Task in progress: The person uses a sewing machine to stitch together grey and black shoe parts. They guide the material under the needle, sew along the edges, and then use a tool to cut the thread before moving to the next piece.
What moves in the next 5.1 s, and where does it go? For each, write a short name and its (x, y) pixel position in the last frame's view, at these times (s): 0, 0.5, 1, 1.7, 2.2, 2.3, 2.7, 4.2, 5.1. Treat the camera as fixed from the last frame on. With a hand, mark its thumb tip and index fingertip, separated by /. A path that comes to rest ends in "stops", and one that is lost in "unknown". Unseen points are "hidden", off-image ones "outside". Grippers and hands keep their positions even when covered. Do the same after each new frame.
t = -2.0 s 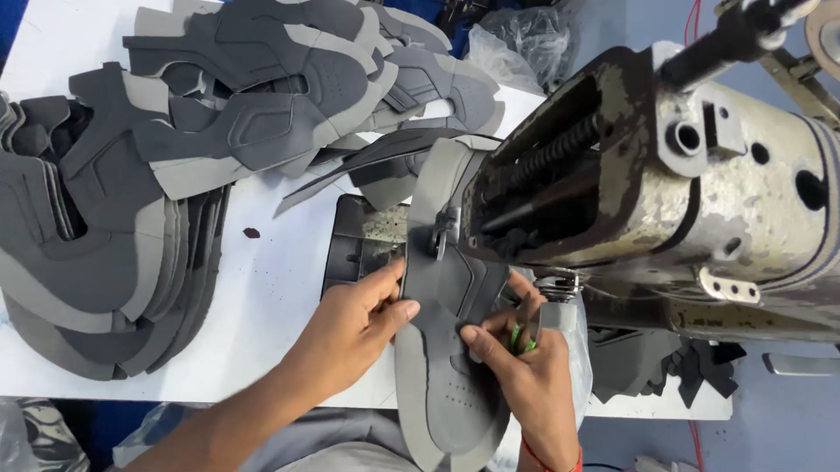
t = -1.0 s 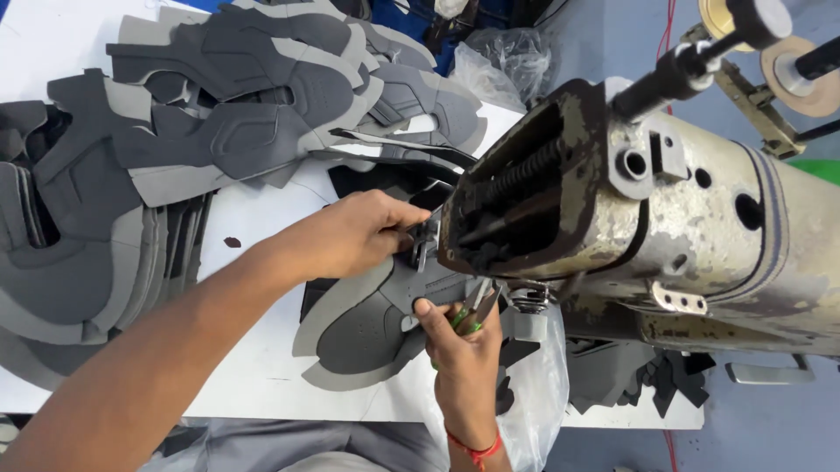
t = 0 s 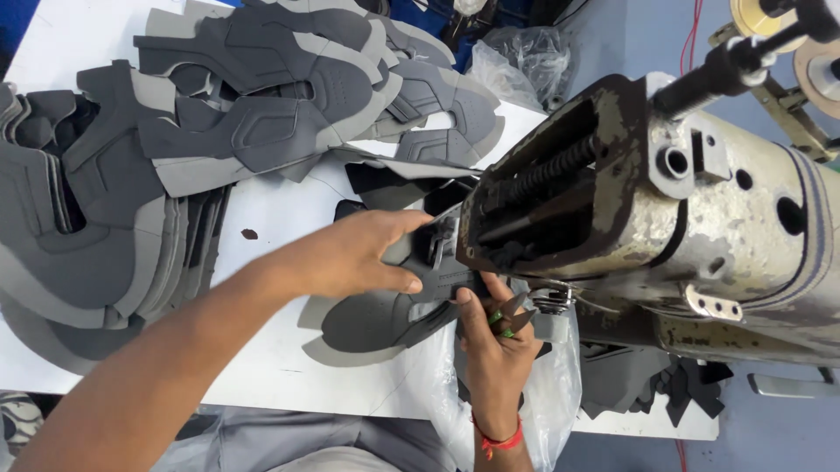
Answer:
green-handled thread snips: (507, 317) (466, 351) (482, 377) (514, 379) (529, 341) (523, 339) (530, 322) (373, 341) (327, 412)
grey and black shoe upper: (413, 177) (413, 177) (413, 177) (413, 177) (413, 177) (413, 177) (413, 177) (317, 135) (203, 20)
grey and black shoe upper: (413, 299) (413, 281) (425, 294) (424, 298) (432, 270) (426, 267) (431, 244) (394, 281) (394, 281)
left hand: (418, 292)/(433, 225) (427, 260)/(452, 215) (432, 258)/(456, 214) (431, 246)/(438, 219) (416, 279)/(423, 250) (414, 276)/(419, 253) (422, 263)/(413, 251) (178, 258)/(190, 178) outside
right hand: (465, 296)/(481, 269) (431, 340)/(422, 346) (455, 347)/(456, 360) (475, 353)/(491, 346) (479, 321)/(491, 310) (482, 318)/(487, 317) (496, 304)/(496, 342) (337, 351)/(384, 315) (289, 416)/(312, 387)

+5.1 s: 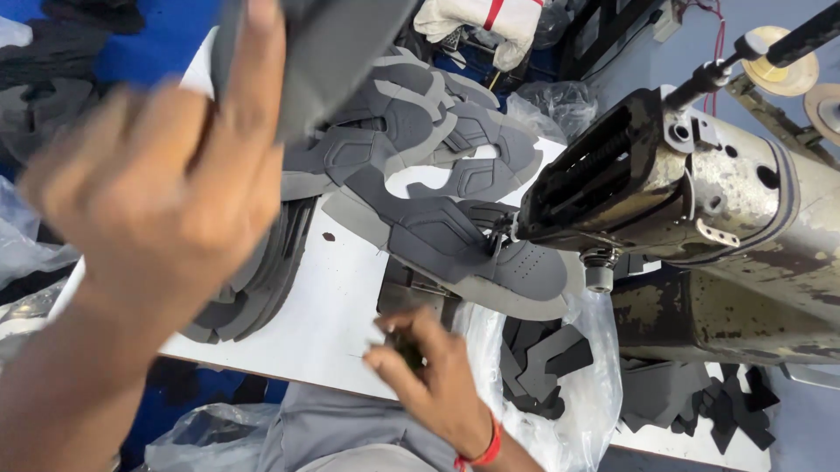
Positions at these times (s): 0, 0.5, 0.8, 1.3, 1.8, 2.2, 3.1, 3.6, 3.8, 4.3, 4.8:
green-handled thread snips: (404, 345) (544, 355) (560, 318) (557, 305) (568, 353) (554, 393) (550, 403) (446, 426) (494, 427) (625, 433) (493, 423)
grey and black shoe upper: (322, 52) (369, 123) stops
grey and black shoe upper: (453, 249) (453, 249) (451, 242) (438, 227) (427, 196) (441, 216) stops
grey and black shoe upper: (194, 206) (194, 206) (194, 206) (194, 206) (194, 206) (194, 206) (193, 212) (97, 259) (252, 320) (458, 363) (466, 365)
small black fabric piece: hidden hidden hidden hidden hidden (542, 362) (527, 342) (417, 365) hidden hidden hidden
left hand: (231, 97)/(258, 22) (461, 350)/(403, 378) (451, 249)/(453, 282) (454, 252)/(453, 260) (464, 219)/(461, 232) (451, 237)/(449, 262) (176, 218)/(107, 215) (51, 273)/(32, 315) (177, 408)/(176, 379) (430, 364)/(439, 347) (429, 383)/(446, 361)
right hand: (376, 344)/(391, 326) (513, 341)/(531, 315) (526, 294)/(546, 264) (521, 286)/(529, 267) (564, 329)/(549, 321) (539, 378)/(549, 382) (527, 386)/(536, 366) (421, 416)/(413, 408) unknown

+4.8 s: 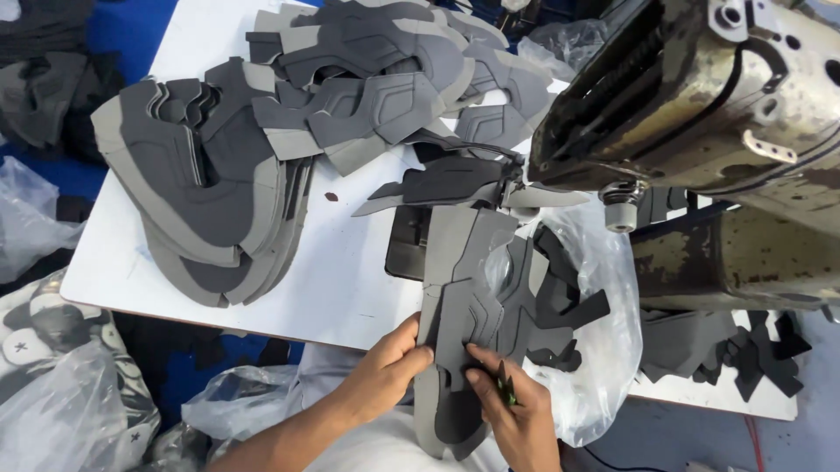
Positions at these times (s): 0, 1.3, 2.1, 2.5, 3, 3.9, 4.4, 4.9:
green-handled thread snips: (501, 385) (507, 374) (498, 371) (499, 375) (557, 368) (562, 379) (528, 372) (526, 381)
grey and black shoe upper: (470, 328) (448, 326) (448, 330) (450, 331) (471, 336) (470, 334) (459, 327) (461, 331)
left hand: (431, 347)/(448, 324) (423, 358)/(425, 326) (433, 376)/(433, 339) (441, 377)/(441, 360) (444, 357)/(447, 347) (437, 347)/(434, 332) (445, 356)/(441, 340) (461, 377)/(459, 356)
right hand: (473, 377)/(474, 350) (484, 361)/(480, 338) (463, 369)/(467, 349) (463, 371)/(470, 352) (521, 357)/(527, 330) (518, 361)/(526, 338) (496, 364)/(501, 337) (481, 381)/(489, 355)

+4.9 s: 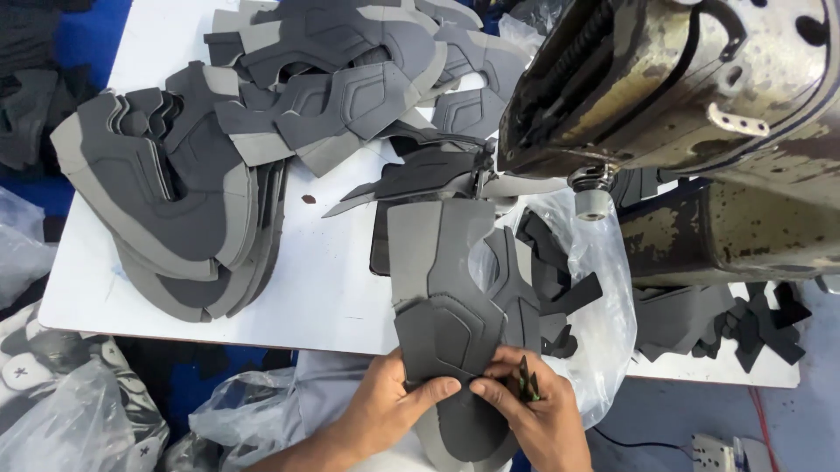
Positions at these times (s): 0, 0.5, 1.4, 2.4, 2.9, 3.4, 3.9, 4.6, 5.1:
green-handled thread snips: (525, 383) (535, 382) (547, 388) (556, 333) (561, 297) (566, 281) (557, 243) (533, 248) (554, 255)
grey and black shoe upper: (457, 334) (472, 336) (483, 322) (487, 274) (487, 255) (485, 252) (491, 240) (452, 243) (457, 240)
left hand: (456, 384)/(454, 361) (449, 348)/(440, 342) (462, 290)/(441, 308) (475, 222)/(462, 237) (475, 207)/(461, 198) (461, 253)/(453, 226) (460, 216)/(456, 194) (464, 188)/(474, 182) (468, 219)/(463, 166)
right hand: (479, 385)/(487, 358) (491, 381)/(502, 358) (502, 383)/(521, 351) (507, 331)/(529, 296) (511, 298)/(534, 269) (510, 274)/(530, 252) (508, 242)/(522, 239) (481, 239)/(493, 250) (519, 236)/(524, 241)

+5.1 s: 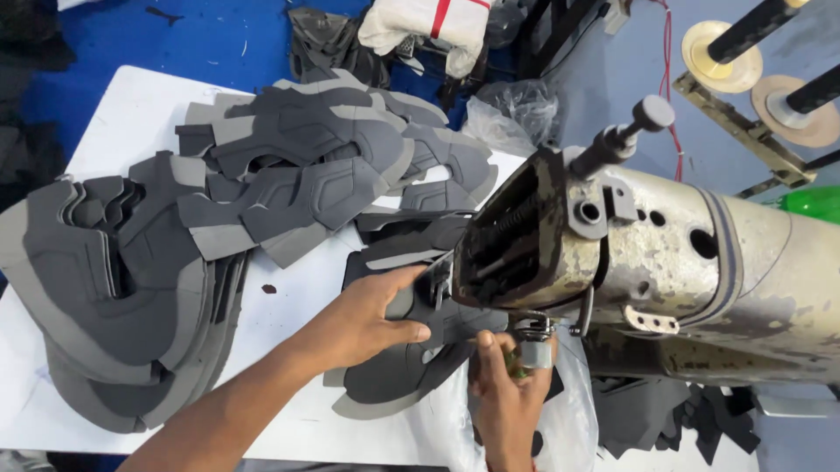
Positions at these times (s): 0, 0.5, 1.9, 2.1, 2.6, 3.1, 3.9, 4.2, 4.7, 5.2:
green-handled thread snips: (514, 363) (509, 349) (504, 402) (510, 394) (527, 373) (496, 428) (466, 436) (452, 441) (292, 342) (337, 463)
grey and black shoe upper: (409, 236) (409, 236) (409, 236) (409, 236) (409, 236) (409, 236) (323, 114) (301, 143) (320, 214) (300, 54)
grey and black shoe upper: (420, 341) (401, 334) (423, 325) (427, 293) (421, 290) (419, 293) (390, 317) stops
left hand: (429, 335)/(429, 271) (425, 324)/(435, 256) (425, 281)/(433, 253) (420, 310)/(425, 279) (416, 310)/(421, 273) (426, 311)/(422, 267) (347, 236)/(276, 175) (236, 219)/(225, 150) (177, 345)/(153, 261) (77, 193)/(12, 134)
right hand: (481, 341)/(487, 344) (465, 327)/(478, 308) (465, 373)/(476, 381) (519, 354)/(520, 349) (477, 350)/(489, 353) (485, 401)/(478, 393) (431, 456)/(429, 459) (417, 438)/(431, 411) (239, 337)/(282, 312) outside/(324, 445)

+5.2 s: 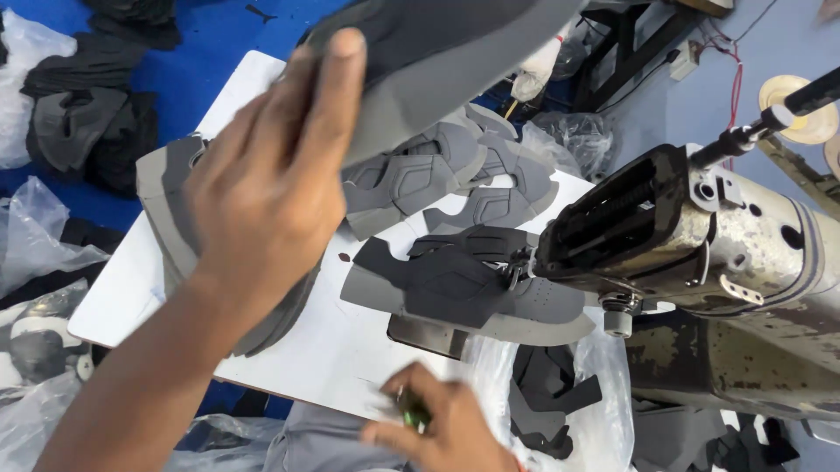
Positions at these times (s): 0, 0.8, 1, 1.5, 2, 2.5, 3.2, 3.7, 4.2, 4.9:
green-handled thread snips: (412, 409) (565, 361) (558, 367) (565, 342) (620, 423) (564, 446) (596, 457) (462, 464) outside outside
grey and black shoe upper: (427, 59) (394, 144) stops
grey and black shoe upper: (466, 288) (474, 288) (465, 277) (462, 263) (452, 235) (460, 268) stops
grey and black shoe upper: (171, 197) (171, 197) (171, 197) (171, 197) (171, 197) (171, 197) (205, 240) (114, 301) (437, 414) (498, 413)
small black fabric piece: hidden hidden hidden hidden hidden (546, 427) (546, 427) (402, 431) hidden hidden
left hand: (322, 119)/(347, 61) (482, 304)/(481, 312) (483, 298)/(481, 302) (486, 283)/(485, 290) (492, 256)/(490, 270) (388, 306)/(384, 310) (218, 230)/(141, 207) (122, 249)/(132, 218) (370, 393)/(377, 364) (440, 406)/(441, 405)
right hand: (378, 418)/(399, 393) (534, 347)/(544, 319) (525, 348)/(535, 319) (536, 325)/(540, 304) (601, 399)/(592, 388) (543, 438)/(571, 420) (572, 436)/(577, 431) (427, 455)/(429, 448) outside/(556, 462) (524, 461)/(527, 442)

